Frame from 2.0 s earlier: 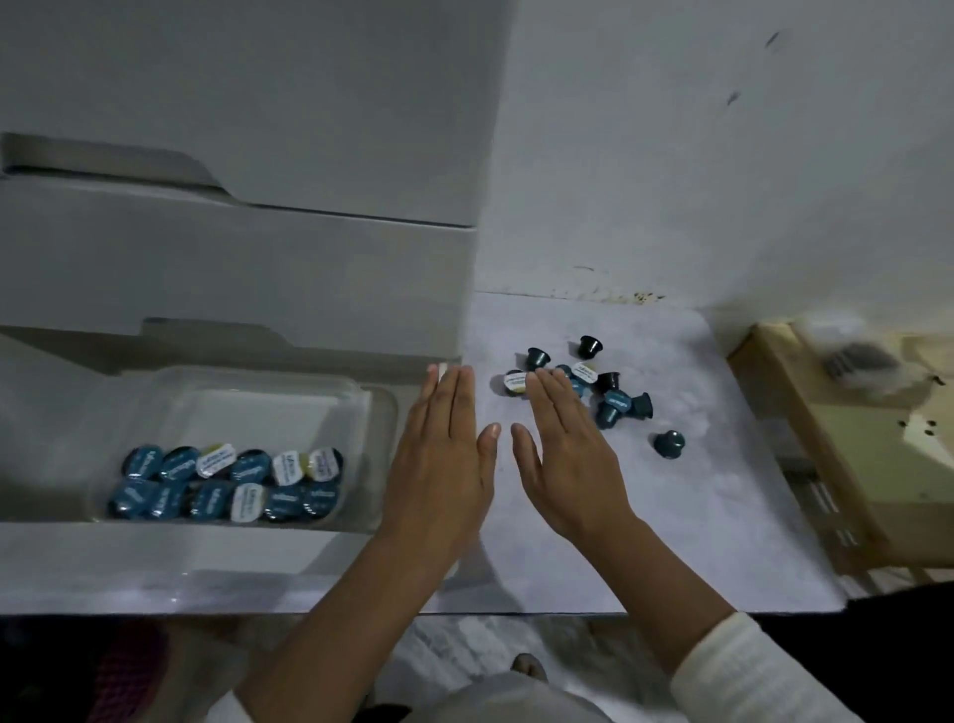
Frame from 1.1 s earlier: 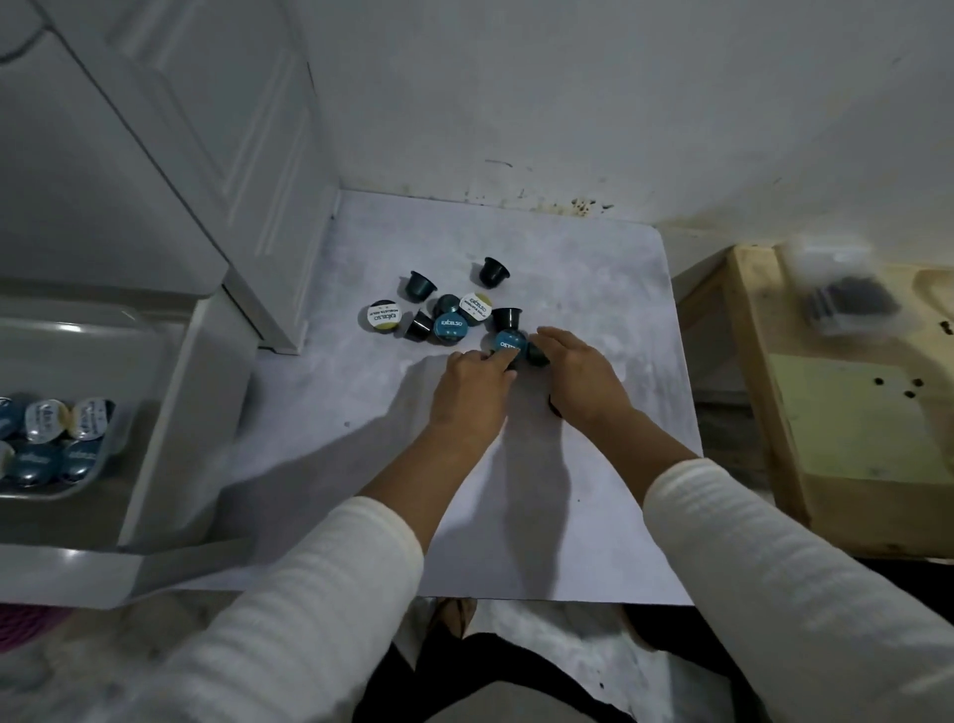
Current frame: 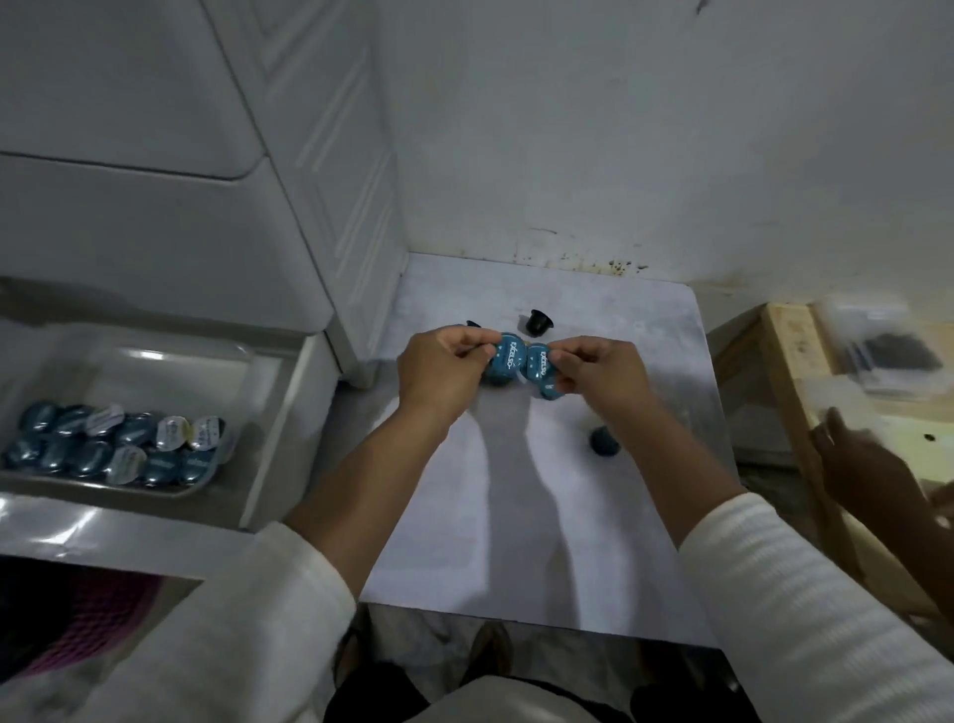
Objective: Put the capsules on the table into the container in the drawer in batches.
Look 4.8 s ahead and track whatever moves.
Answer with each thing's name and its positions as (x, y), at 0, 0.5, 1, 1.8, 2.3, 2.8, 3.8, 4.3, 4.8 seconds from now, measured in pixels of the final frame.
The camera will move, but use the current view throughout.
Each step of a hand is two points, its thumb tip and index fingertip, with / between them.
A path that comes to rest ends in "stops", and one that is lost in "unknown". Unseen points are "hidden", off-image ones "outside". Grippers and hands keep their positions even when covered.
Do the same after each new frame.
teal-lid coffee capsule: (507, 355) (239, 350) (43, 367) (64, 377) (60, 389) stops
teal-lid coffee capsule: (538, 362) (317, 347) (73, 380) (102, 382) (95, 387) stops
left hand: (486, 346)/(497, 333) (214, 341)/(220, 330) (19, 348)/(43, 343) (45, 348)/(70, 359) (38, 363)/(63, 367) (62, 370)/(80, 329) (301, 378)/(301, 311) (428, 378)/(420, 351) (444, 361)/(452, 347)
right hand: (554, 356)/(546, 352) (337, 335)/(333, 333) (85, 371)/(85, 366) (115, 381)/(121, 375) (105, 383)/(122, 377) (91, 366)/(133, 335) (356, 396)/(395, 345) (492, 393)/(502, 362) (503, 372)/(497, 362)

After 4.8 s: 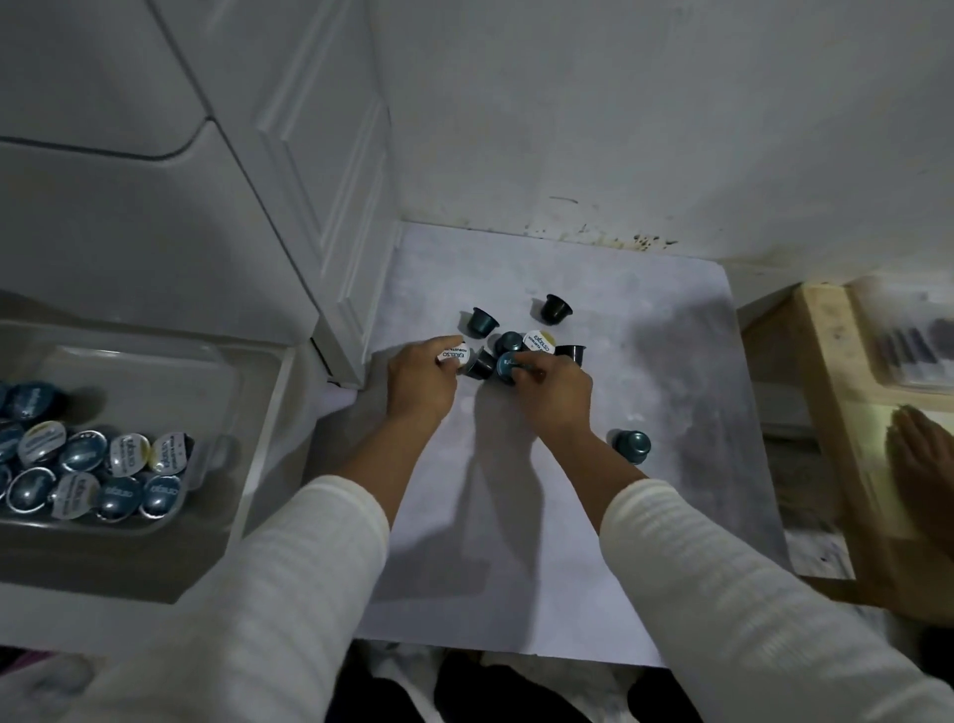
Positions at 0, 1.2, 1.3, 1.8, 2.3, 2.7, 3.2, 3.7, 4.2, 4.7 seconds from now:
white-lid coffee capsule: (455, 356) (320, 359) (238, 387) outside (42, 391) (57, 392) (61, 404) stops
teal-lid coffee capsule: (507, 367) (405, 329) (333, 352) (50, 430) (121, 399) (110, 397) (103, 406) (110, 408) stops
left hand: (450, 359)/(459, 340) (303, 343)/(313, 336) (228, 368)/(232, 365) outside/(9, 388) (36, 372)/(57, 368) (53, 373)/(70, 371) (57, 387)/(78, 378) (35, 356)/(73, 342) outside (93, 423)/(89, 325)
right hand: (519, 371)/(511, 359) (436, 330)/(421, 314) (361, 349)/(350, 330) (76, 417)/(43, 411) (129, 391)/(128, 382) (114, 388)/(115, 375) (113, 403)/(109, 389) (84, 380)/(115, 360) outside (177, 433)/(252, 361)

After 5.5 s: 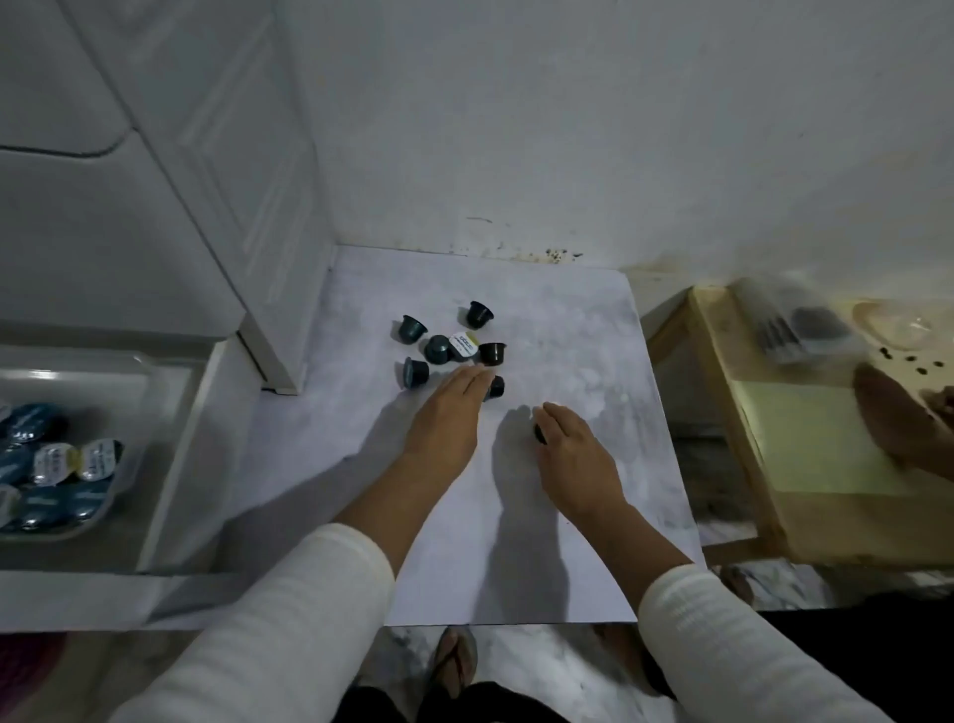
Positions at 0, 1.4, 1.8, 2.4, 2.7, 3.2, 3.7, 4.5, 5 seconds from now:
teal-lid coffee capsule: (493, 386) (503, 414) (476, 372) (266, 376) (43, 413) (26, 407) (69, 398) (88, 418) (72, 421)
teal-lid coffee capsule: (540, 432) (532, 428) (517, 380) (313, 362) (81, 417) (71, 417) (104, 413) (128, 416) (110, 418)
left hand: (472, 398)/(487, 353) (486, 411)/(489, 405) (458, 366)/(460, 357) (231, 362)/(246, 349) outside/(36, 377) outside/(21, 376) (47, 375)/(73, 369) (63, 395)/(91, 391) (43, 383)/(77, 376)
right hand: (549, 452)/(541, 417) (549, 433)/(546, 427) (535, 388)/(531, 376) (341, 378)/(330, 362) (117, 418)/(85, 408) (79, 406)/(82, 399) (110, 389)/(101, 390) (135, 388)/(121, 392) (97, 401)/(102, 399)

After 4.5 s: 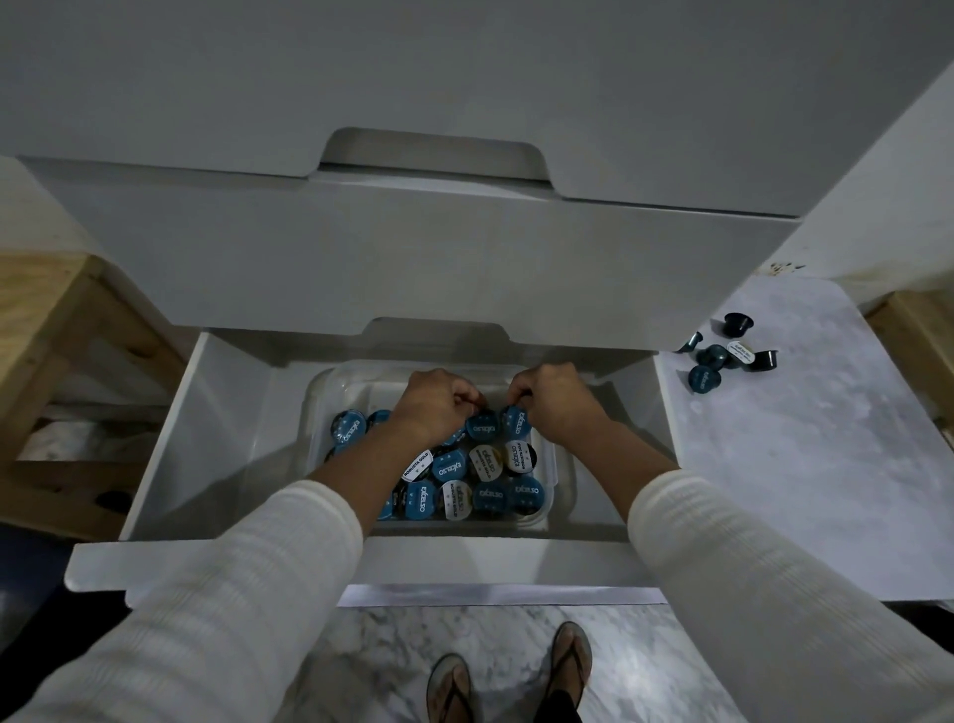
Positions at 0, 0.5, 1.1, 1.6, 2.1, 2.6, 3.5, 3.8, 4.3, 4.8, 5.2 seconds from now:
teal-lid coffee capsule: (704, 379) (704, 379) (704, 379) (704, 379) (704, 379) (702, 373) (770, 355) (775, 368) (547, 378) (365, 391) (373, 392)
white-lid coffee capsule: (741, 353) (741, 353) (741, 353) (741, 353) (741, 353) (733, 349) (804, 356) (825, 369) (674, 378) (440, 396) (405, 392)
left hand: (471, 405)/(483, 401) (475, 395)/(479, 389) (577, 406)/(556, 341) (802, 373)/(790, 320) (719, 380)/(713, 351) (724, 371)/(707, 356) (758, 352)/(756, 338) (758, 364)/(755, 348) (533, 384)/(525, 366) (342, 390)/(342, 380) (347, 389)/(351, 381)
right hand: (532, 398)/(511, 402) (523, 410)/(508, 407) (607, 422)/(627, 373) (797, 387)/(812, 349) (772, 372)/(759, 339) (748, 351)/(734, 346) (822, 371)/(817, 354) (845, 388)/(845, 370) (699, 387)/(693, 371) (468, 392)/(455, 385) (421, 389)/(413, 383)

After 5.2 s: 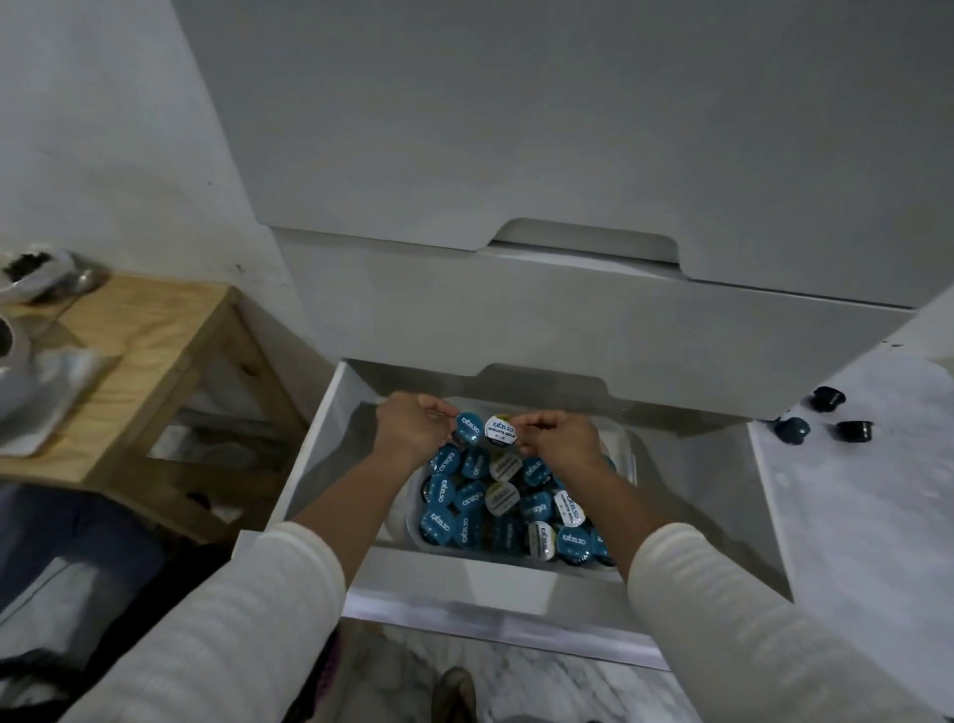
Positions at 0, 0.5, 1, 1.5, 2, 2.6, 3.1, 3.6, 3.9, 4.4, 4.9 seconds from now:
white-lid coffee capsule: (501, 431) (500, 430) (492, 428) (484, 429) stops
white-lid coffee capsule: (774, 409) (774, 409) (774, 409) (774, 409) (774, 409) (774, 409) (774, 409) (774, 409) (778, 411) (789, 426) (822, 464)
white-lid coffee capsule: (792, 431) (792, 431) (792, 431) (792, 431) (792, 431) (792, 431) (792, 431) (792, 431) (789, 431) (820, 445) (851, 481)
left hand: (448, 423)/(451, 416) (444, 405)/(458, 406) (448, 404)/(460, 402) (448, 402)/(455, 400) (470, 431)/(463, 400) (716, 488)/(680, 422) (907, 496)/(876, 436) (789, 415)/(781, 384) (780, 403)/(772, 392) (784, 417)/(779, 417) (815, 456)/(809, 451)
right hand: (514, 430)/(510, 423) (517, 425)/(513, 422) (512, 425)/(509, 421) (502, 426)/(501, 421) (510, 441)/(508, 412) (742, 512)/(735, 451) (936, 532)/(950, 473) (837, 448)/(830, 412) (807, 433)/(793, 417) (826, 446)/(816, 413) (866, 492)/(864, 482)

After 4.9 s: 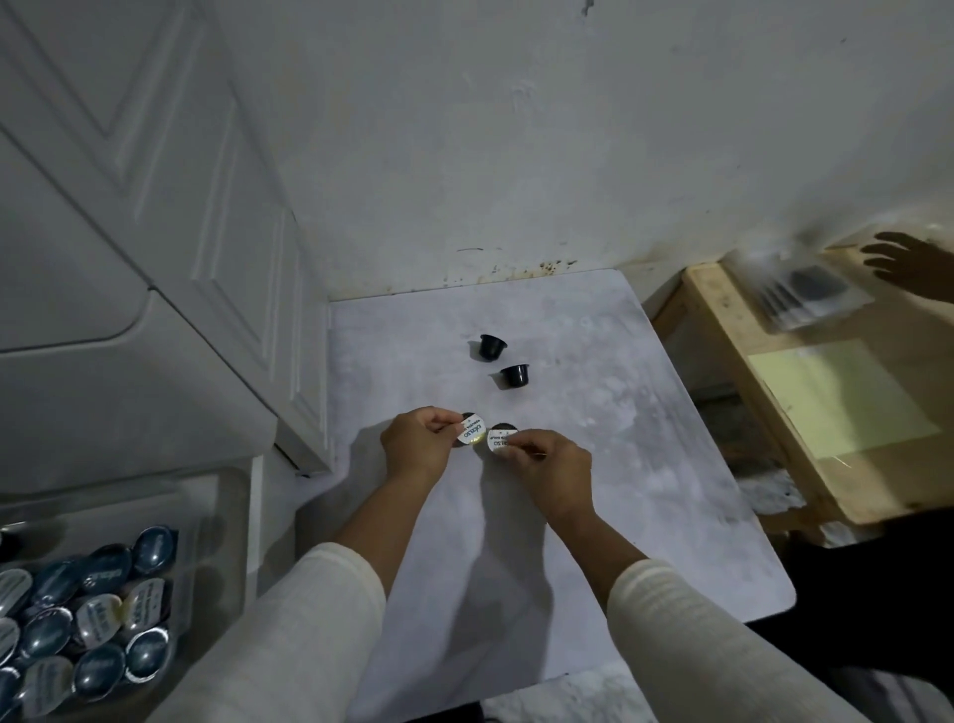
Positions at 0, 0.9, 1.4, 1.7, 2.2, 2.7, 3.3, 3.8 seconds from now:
white-lid coffee capsule: (471, 429) (390, 463) (36, 564) outside outside (9, 546) outside hidden
white-lid coffee capsule: (502, 438) (440, 483) (102, 596) (22, 566) (42, 536) (57, 531) (47, 539) hidden
left hand: (457, 426)/(456, 420) (362, 476)/(365, 456) outside/(7, 547) outside outside outside outside outside
right hand: (506, 451)/(506, 440) (465, 490)/(462, 494) (146, 581)/(113, 591) (52, 556)/(33, 559) (77, 524)/(47, 530) (84, 516)/(65, 520) (56, 529)/(78, 519) outside/(4, 553)

